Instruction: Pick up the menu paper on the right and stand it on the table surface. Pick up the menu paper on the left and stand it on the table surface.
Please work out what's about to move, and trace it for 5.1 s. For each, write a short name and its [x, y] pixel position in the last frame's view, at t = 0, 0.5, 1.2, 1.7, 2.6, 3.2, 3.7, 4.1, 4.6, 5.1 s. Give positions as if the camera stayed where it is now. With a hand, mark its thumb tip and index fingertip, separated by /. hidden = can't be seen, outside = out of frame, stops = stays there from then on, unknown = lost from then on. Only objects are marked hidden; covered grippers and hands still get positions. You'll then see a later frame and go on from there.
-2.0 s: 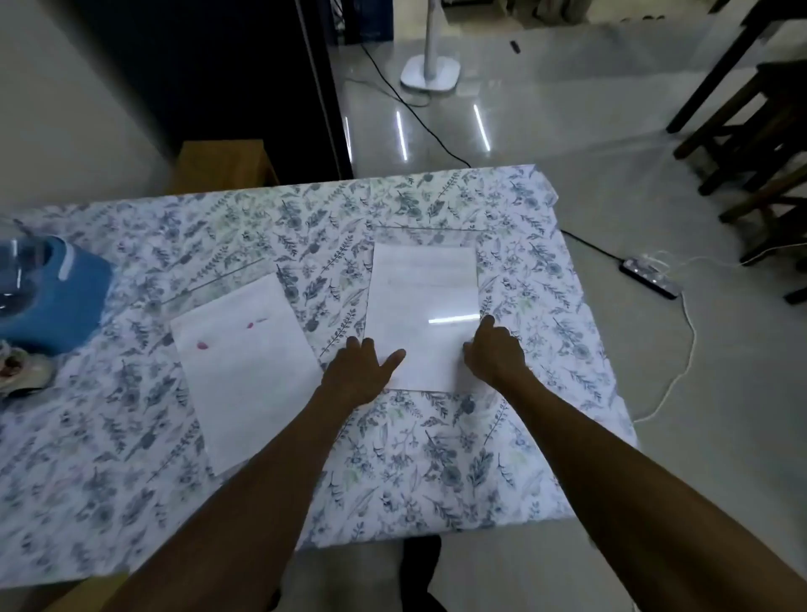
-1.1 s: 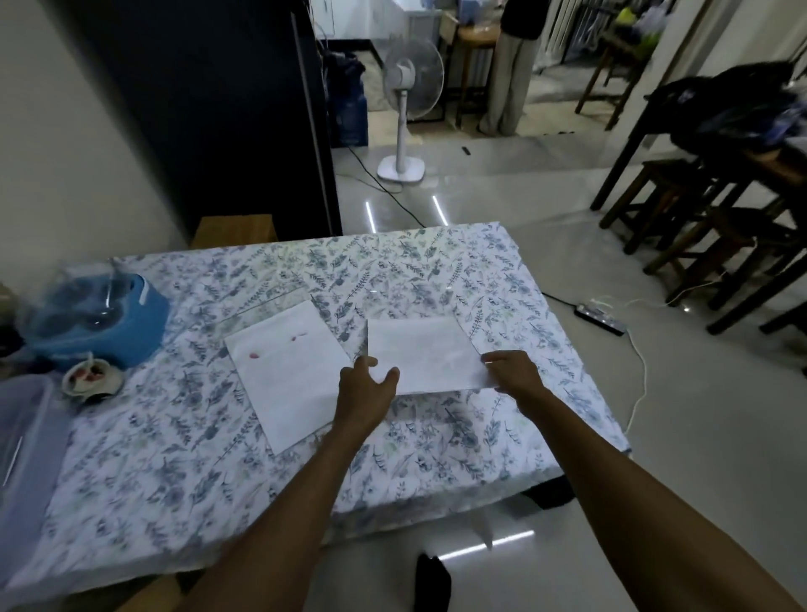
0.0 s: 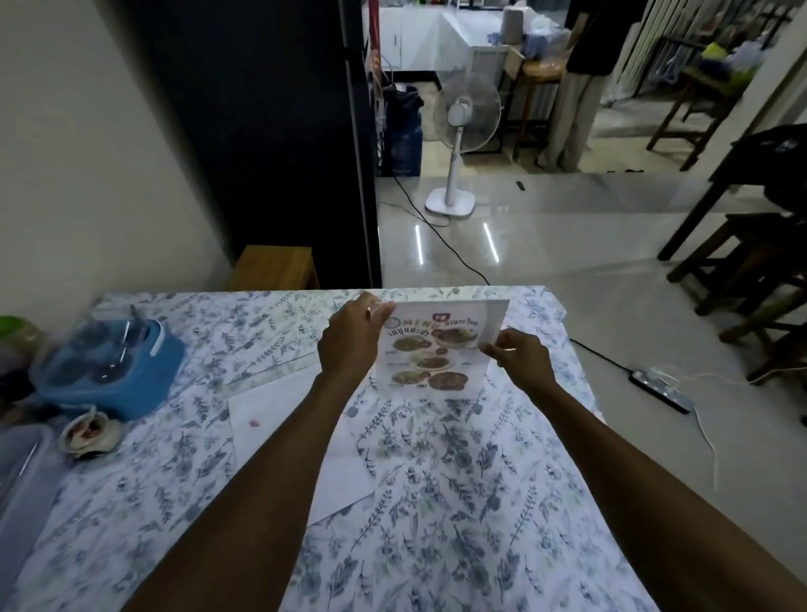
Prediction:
Chinese food menu in acrylic stand: [288, 435] [288, 435] [288, 435] [288, 435] [270, 478] [256, 443] [259, 377] [269, 361] [275, 357] [280, 358]
left hand: [392, 299]/[379, 309] [390, 286]/[379, 277] [334, 370]/[310, 335] [246, 481]/[230, 455] [207, 526]/[189, 505] [165, 452]/[141, 448] [184, 318]/[177, 346] [185, 291]/[196, 314] [201, 294]/[199, 299] [217, 323]/[203, 287]
right hand: [479, 345]/[488, 347] [472, 324]/[480, 331] [413, 365]/[427, 393] [320, 443]/[345, 462] [304, 523]/[329, 504] [286, 459]/[295, 449] [298, 328]/[299, 331] [301, 305]/[303, 304] [306, 300]/[307, 291] [304, 307]/[311, 279]

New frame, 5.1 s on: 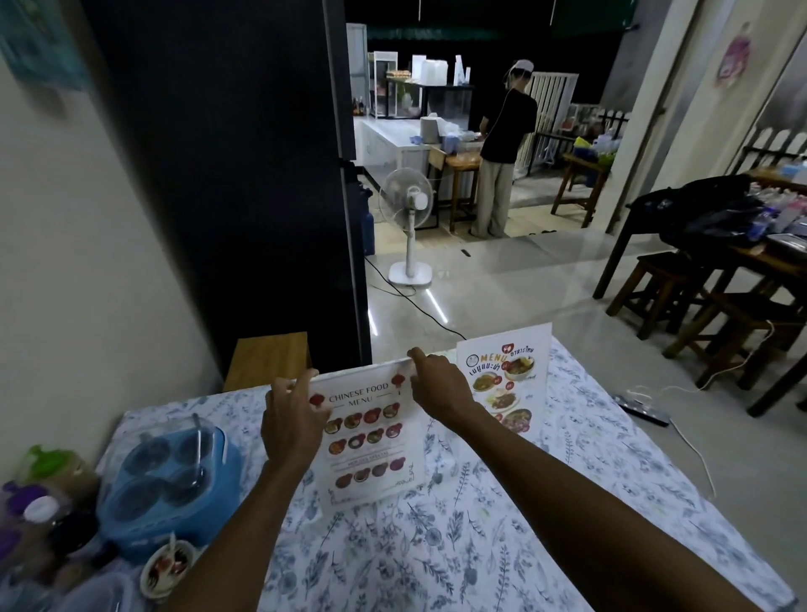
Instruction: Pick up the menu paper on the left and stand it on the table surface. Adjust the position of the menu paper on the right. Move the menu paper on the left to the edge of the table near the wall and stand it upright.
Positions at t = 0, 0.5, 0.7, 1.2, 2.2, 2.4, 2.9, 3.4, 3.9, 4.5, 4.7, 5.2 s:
Thai food menu in acrylic stand: [504, 389] [504, 389] [504, 389] [504, 389] [500, 386] [515, 361] [543, 304] [525, 306] [526, 305] stops
left hand: [332, 406]/[312, 375] [421, 389]/[397, 366] [466, 403]/[444, 380] [494, 438]/[467, 416] [484, 425]/[465, 425] [501, 394]/[483, 395] [527, 333]/[507, 337] [514, 338]/[495, 339] [512, 340]/[495, 340] [520, 355]/[502, 354] [522, 369]/[502, 367] [463, 469]/[438, 466]
right hand: [416, 376]/[414, 350] [472, 387]/[474, 363] [512, 401]/[517, 370] [556, 441]/[563, 419] [541, 420]/[544, 420] [552, 393]/[552, 392] [570, 337]/[572, 336] [555, 342]/[557, 342] [554, 347]/[563, 349] [554, 362]/[564, 356] [553, 377]/[565, 370] [497, 474]/[508, 455]

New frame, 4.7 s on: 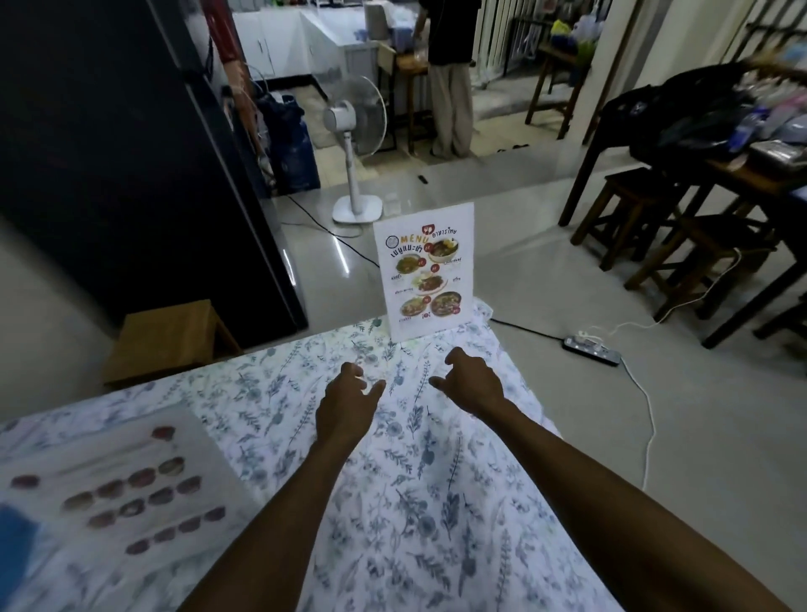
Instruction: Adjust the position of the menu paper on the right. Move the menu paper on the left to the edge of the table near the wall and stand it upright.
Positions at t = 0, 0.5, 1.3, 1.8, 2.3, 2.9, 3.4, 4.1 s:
Chinese food menu in acrylic stand: [132, 498] [132, 498] [132, 498] [143, 493] [123, 466] [19, 376] outside outside
left hand: [383, 377]/[362, 374] [229, 575]/[206, 564] outside [127, 575]/[94, 565] [95, 514]/[82, 508] outside outside outside
right hand: [430, 379]/[451, 365] [296, 562]/[327, 521] [239, 585]/[271, 542] [226, 531]/[250, 501] [218, 494]/[233, 482] [114, 419]/[138, 413] [3, 431]/[24, 430] outside

